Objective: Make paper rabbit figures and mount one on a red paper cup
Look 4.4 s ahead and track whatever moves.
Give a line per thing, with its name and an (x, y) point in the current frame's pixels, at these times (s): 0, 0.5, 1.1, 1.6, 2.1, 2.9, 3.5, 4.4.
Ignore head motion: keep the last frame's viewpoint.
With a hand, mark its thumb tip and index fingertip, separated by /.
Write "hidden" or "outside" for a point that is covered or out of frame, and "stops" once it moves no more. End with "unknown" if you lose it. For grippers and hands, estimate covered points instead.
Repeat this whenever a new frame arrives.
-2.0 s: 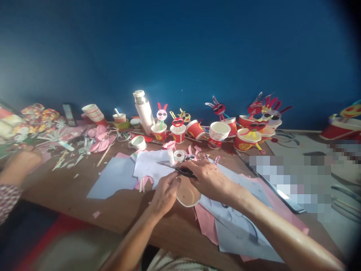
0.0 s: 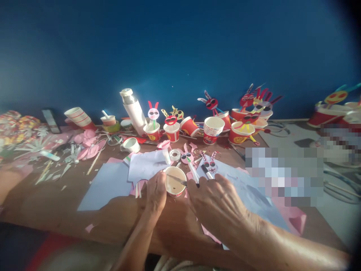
red paper cup: (174, 183) (175, 183) (168, 181) stops
black-handled scissors: (186, 184) (186, 186) (181, 187) (177, 185) (178, 181) (181, 177) (228, 170) (234, 171)
left hand: (163, 172)/(166, 182) (163, 173)/(170, 179) (162, 173)/(167, 177) (161, 173)/(166, 179) (159, 174)/(166, 177) (159, 174)/(166, 173) (158, 176)/(163, 173) (158, 172)/(166, 169)
right hand: (202, 198)/(195, 200) (198, 192)/(194, 195) (188, 192)/(185, 186) (190, 193)/(183, 190) (191, 192)/(180, 187) (186, 175)/(188, 178) (223, 173)/(219, 162) (237, 177)/(236, 171)

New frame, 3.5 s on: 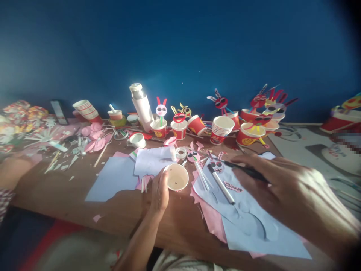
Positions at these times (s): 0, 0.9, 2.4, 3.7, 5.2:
red paper cup: (177, 178) (177, 176) (187, 174) (191, 177) (188, 175)
black-handled scissors: (248, 171) (243, 172) (239, 173) stops
pink paper rabbit with sunglasses on sticks: (193, 157) (193, 157) (194, 155) (207, 159) (208, 171)
left hand: (165, 172)/(169, 170) (166, 168)/(173, 166) (176, 165)/(183, 160) (184, 170)/(191, 160) (182, 169)/(188, 161)
right hand: (238, 174)/(232, 162) (245, 179)/(243, 172) (201, 164)/(204, 165) (202, 172)/(198, 168) (199, 174)/(197, 174)

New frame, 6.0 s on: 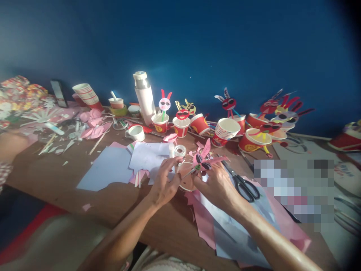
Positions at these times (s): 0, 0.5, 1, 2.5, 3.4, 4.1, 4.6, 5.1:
red paper cup: (186, 177) (192, 197) (191, 197) (192, 195) (190, 192) (191, 189) (187, 191) (189, 192)
pink paper rabbit with sunglasses on sticks: (201, 165) (207, 176) (205, 175) (201, 164) (200, 173) (199, 172) (186, 179) (182, 173)
left hand: (180, 172)/(186, 160) (184, 196)/(197, 178) (183, 198)/(195, 180) (182, 185)/(193, 181) (188, 202)/(194, 173) (173, 183)/(179, 186) (172, 194)/(179, 173) (183, 197)/(194, 185)
right hand: (199, 175)/(200, 180) (200, 183)/(195, 187) (199, 182)/(201, 194) (196, 178)/(195, 184) (197, 185)/(201, 192) (195, 182)/(198, 188) (189, 186)/(187, 188) (187, 190)/(188, 183)

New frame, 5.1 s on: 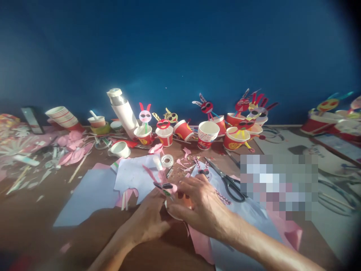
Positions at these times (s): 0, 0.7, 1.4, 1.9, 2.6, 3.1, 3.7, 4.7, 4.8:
pink paper rabbit with sunglasses on sticks: (165, 187) (177, 191) (174, 198) (174, 196) (174, 198) (173, 195) (171, 197) (174, 195) (174, 195)
left hand: (171, 214)/(181, 197) (166, 220)/(169, 189) (171, 223)/(168, 188) (156, 217)/(160, 195) (155, 209)/(160, 214) (162, 219)/(164, 196) (175, 207)/(176, 209) (177, 206)/(178, 206) (178, 207)/(179, 205)
right hand: (173, 205)/(173, 198) (176, 194)/(177, 198) (175, 199)/(169, 197) (173, 199)/(172, 198) (173, 200)/(171, 202) (173, 200)/(170, 198) (177, 202)/(174, 193) (195, 212)/(191, 219) (195, 211)/(191, 218)

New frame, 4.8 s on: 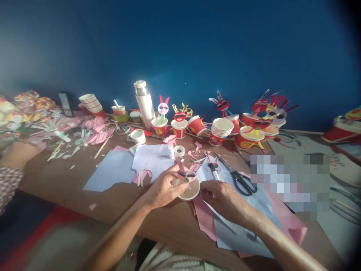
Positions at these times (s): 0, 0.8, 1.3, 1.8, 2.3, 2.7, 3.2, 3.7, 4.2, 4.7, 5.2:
red paper cup: (188, 187) (188, 183) (192, 172) (198, 172) (200, 169) (199, 169) (195, 171) (192, 173) (177, 160) (149, 156) (149, 159)
pink paper rabbit with sunglasses on sticks: (187, 175) (188, 162) (189, 144) (197, 142) (202, 139) (200, 140) (196, 144) (190, 154) (167, 140) (130, 136) (132, 134)
left hand: (190, 185)/(190, 185) (191, 186)/(190, 159) (192, 161)/(190, 147) (186, 155)/(188, 147) (170, 150)/(176, 156) (173, 151)/(180, 155) (179, 166)/(181, 145) (189, 173)/(180, 149) (171, 160)/(168, 145) (141, 156)/(138, 145) (138, 156)/(134, 141)
right hand: (204, 193)/(199, 198) (204, 189)/(201, 189) (203, 184)/(204, 163) (201, 184)/(194, 170) (205, 180)/(196, 166) (204, 180)/(197, 166) (200, 183)/(199, 168) (198, 186)/(195, 171) (201, 189)/(199, 176) (194, 203)/(190, 205) (190, 161)/(186, 158)

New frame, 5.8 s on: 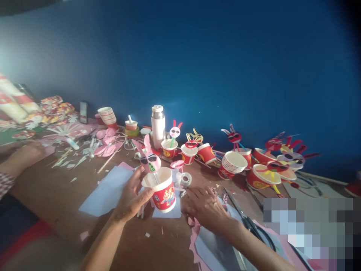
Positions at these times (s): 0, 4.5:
red paper cup: (161, 190) (203, 169)
pink paper rabbit with sunglasses on sticks: (150, 161) (203, 159)
left hand: (152, 187)/(148, 167) (204, 176)/(202, 158)

